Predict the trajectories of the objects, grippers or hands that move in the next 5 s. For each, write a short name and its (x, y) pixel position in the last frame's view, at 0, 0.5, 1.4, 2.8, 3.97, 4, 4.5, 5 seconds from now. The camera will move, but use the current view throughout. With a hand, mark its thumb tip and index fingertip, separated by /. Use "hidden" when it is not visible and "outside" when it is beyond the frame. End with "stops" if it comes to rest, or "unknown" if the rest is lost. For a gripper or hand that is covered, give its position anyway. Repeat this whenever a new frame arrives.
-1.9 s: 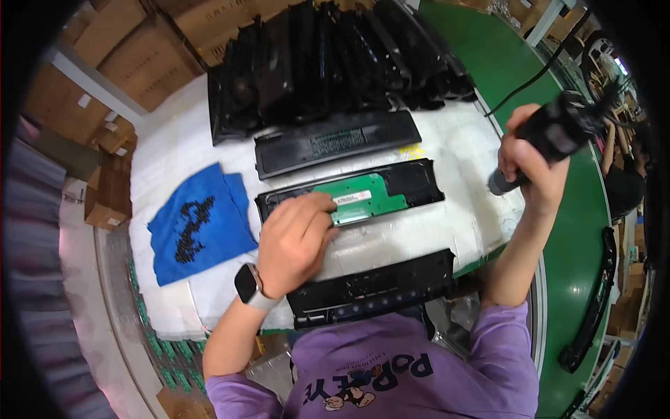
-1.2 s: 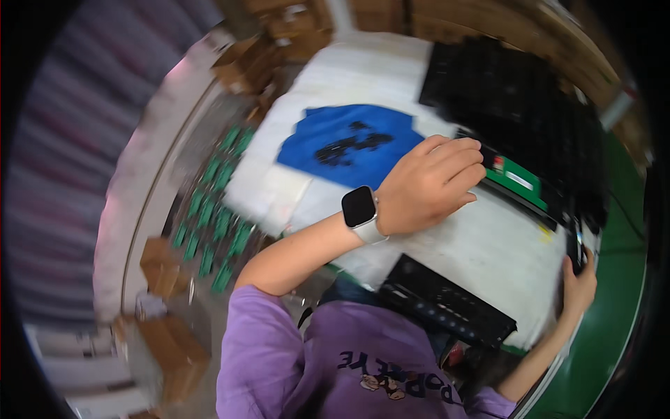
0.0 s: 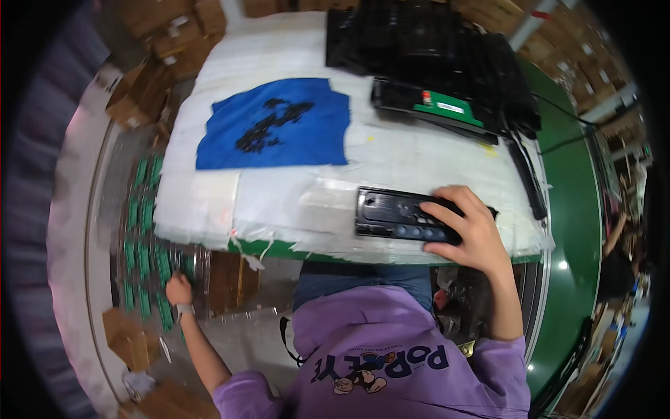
black electric screwdriver: (527, 176) (527, 176) (527, 176) (527, 176) (559, 188) (567, 188) (586, 106) (575, 112)
black plastic panel housing: (419, 217) (462, 180) (448, 172) (435, 164) (458, 168) stops
green circuit board: (184, 266) (251, 240) (445, 179) (442, 168) (451, 172) stops
left hand: (183, 276)/(177, 272) (217, 258)/(213, 241) (407, 205)/(421, 160) (281, 121)/(272, 116) (333, 88)/(342, 93) (346, 87)/(355, 93) (438, 109)/(439, 119) (439, 149)/(435, 150)
right hand: (433, 247)/(431, 207) (414, 244)/(417, 196) (460, 187)/(449, 168) (464, 202)/(467, 181) (556, 186)/(553, 175) (565, 186)/(560, 174) (609, 100)/(572, 46) (608, 122)/(574, 80)

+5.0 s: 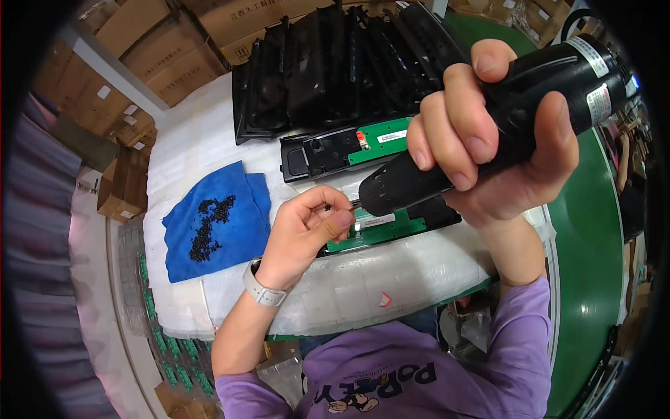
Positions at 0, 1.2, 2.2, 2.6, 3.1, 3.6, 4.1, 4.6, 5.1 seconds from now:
black electric screwdriver: (497, 124) (402, 112) (500, 136) (481, 130) (457, 123) (405, 178) (426, 154) (460, 144) (468, 168)
left hand: (349, 212)/(348, 211) (317, 186)/(331, 185) (336, 206)/(345, 198) (350, 222)/(349, 211) (348, 211)/(344, 198) (311, 183)/(327, 182) (326, 191)/(325, 184) (337, 199)/(340, 205) (341, 209)/(346, 215)
right hand: (581, 101)/(478, 44) (354, 158)/(354, 134) (567, 103)/(464, 66) (521, 77)/(439, 67) (406, 163)/(378, 133) (344, 248)/(345, 210) (371, 227)/(359, 186) (551, 109)/(463, 71) (569, 151)/(455, 81)

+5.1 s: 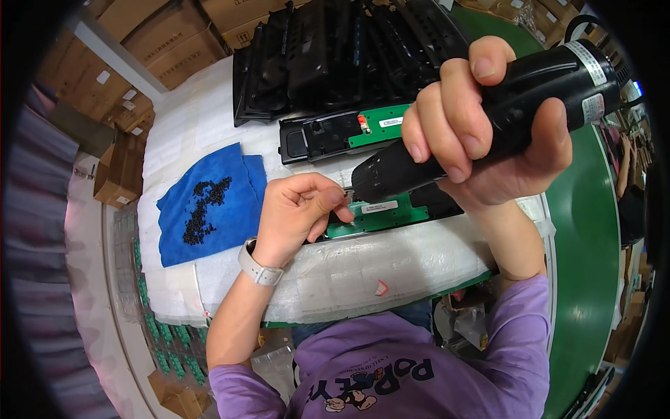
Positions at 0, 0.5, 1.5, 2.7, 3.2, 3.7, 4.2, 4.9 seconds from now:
black electric screwdriver: (487, 124) (476, 116) (372, 101) (472, 105) (472, 109) (427, 137) (386, 191) (393, 241)
left hand: (340, 191)/(345, 197) (341, 191)/(343, 197) (305, 165)/(317, 160) (340, 182)/(343, 187) (346, 191)/(347, 189) (341, 253)/(341, 202) (339, 240)/(334, 215) (333, 238)/(329, 216)
right hand: (580, 129)/(466, 53) (557, 96)/(475, 50) (305, 160)/(323, 139) (551, 62)/(478, 29) (555, 74)/(478, 39) (365, 186)/(349, 145) (313, 253)/(319, 209) (363, 309)/(342, 227)

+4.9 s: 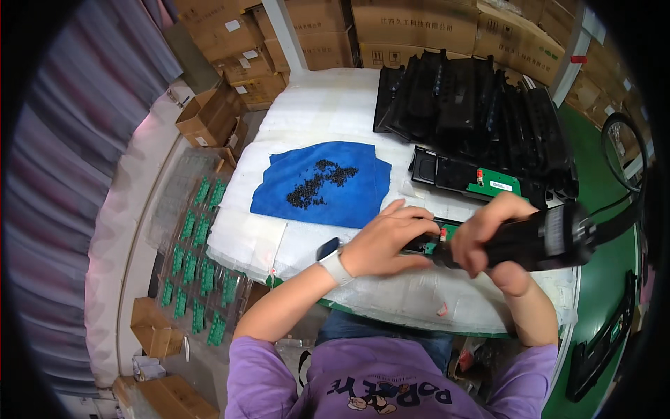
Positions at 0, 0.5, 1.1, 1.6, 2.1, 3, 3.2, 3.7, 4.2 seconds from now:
black electric screwdriver: (518, 241) (551, 247) (580, 211) (576, 214) (572, 218) (539, 213) (535, 227) (534, 231) (550, 206)
left hand: (428, 253)/(436, 233) (313, 177)/(308, 176) (438, 211)/(437, 211) (446, 220)/(449, 221) (443, 227)/(446, 228) (436, 210)/(436, 219) (438, 216)/(441, 226) (440, 228)/(445, 222) (441, 238)/(446, 232)
right hand: (493, 276)/(485, 229) (526, 286)/(518, 229) (611, 229)/(577, 183) (619, 234)/(589, 181) (615, 243)/(586, 185) (512, 236)/(499, 202) (487, 271)/(491, 229) (480, 270)/(484, 236) (596, 203)/(560, 175)

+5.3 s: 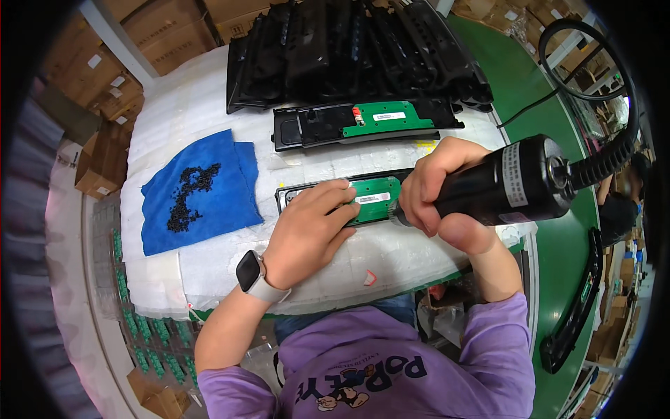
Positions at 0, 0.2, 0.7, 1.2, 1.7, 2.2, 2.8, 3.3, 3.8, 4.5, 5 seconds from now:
black electric screwdriver: (492, 186) (477, 213) (491, 212) (493, 194) (506, 187) (505, 196) (497, 174) (490, 141) (473, 151) (485, 170) (504, 129)
left hand: (351, 231)/(356, 210) (343, 232)/(347, 213) (194, 190)/(185, 189) (176, 172)/(173, 180) (241, 168)/(244, 167) (330, 215)/(340, 203) (318, 195)/(329, 193) (314, 197)/(316, 188) (304, 186)/(314, 191) (340, 234)/(341, 222) (249, 189)/(233, 166)
right hand: (428, 229)/(430, 194) (411, 250)/(421, 201) (531, 249)/(495, 191) (531, 215)/(492, 172) (549, 204)/(503, 155) (580, 221)/(534, 156) (556, 173)/(505, 132) (447, 146)/(435, 127) (402, 177)/(417, 155) (541, 155)/(494, 129) (483, 114)/(461, 101)

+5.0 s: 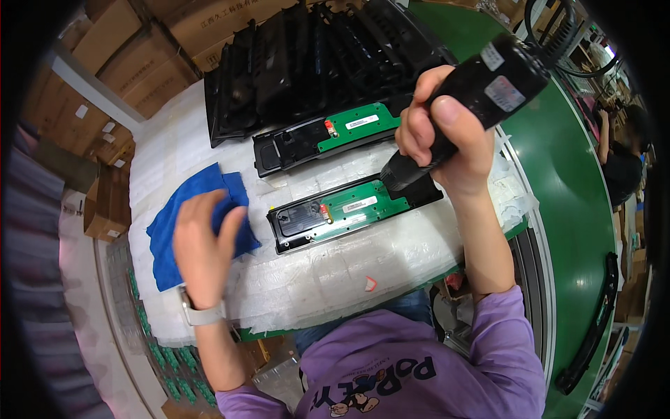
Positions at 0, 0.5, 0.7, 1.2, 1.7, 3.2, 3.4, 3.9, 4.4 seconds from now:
black electric screwdriver: (466, 110) (419, 103) (416, 104) (485, 129) (482, 156) (476, 134) (471, 140) (554, 151) (472, 111)
black plastic panel housing: (353, 207) (353, 207) (353, 207) (353, 207) (353, 207) (353, 207) (353, 207) (354, 198) (381, 135)
green circuit board: (358, 207) (358, 207) (358, 207) (358, 207) (358, 207) (358, 207) (358, 207) (360, 200) (383, 116)
left hand: (240, 216)/(222, 197) (184, 231)/(181, 233) (179, 231)/(174, 234) (190, 212)/(187, 208) (335, 230)/(336, 214) (331, 232)/(334, 211) (333, 231)/(333, 210) (339, 227)/(336, 209) (351, 148)/(341, 125)
right hand: (438, 101)/(417, 91) (370, 114)/(378, 113) (368, 116)/(378, 116) (510, 132)/(448, 102) (547, 139)/(497, 113) (421, 183)/(421, 155) (417, 198)/(421, 165) (569, 185)/(531, 124) (476, 133)/(489, 106)

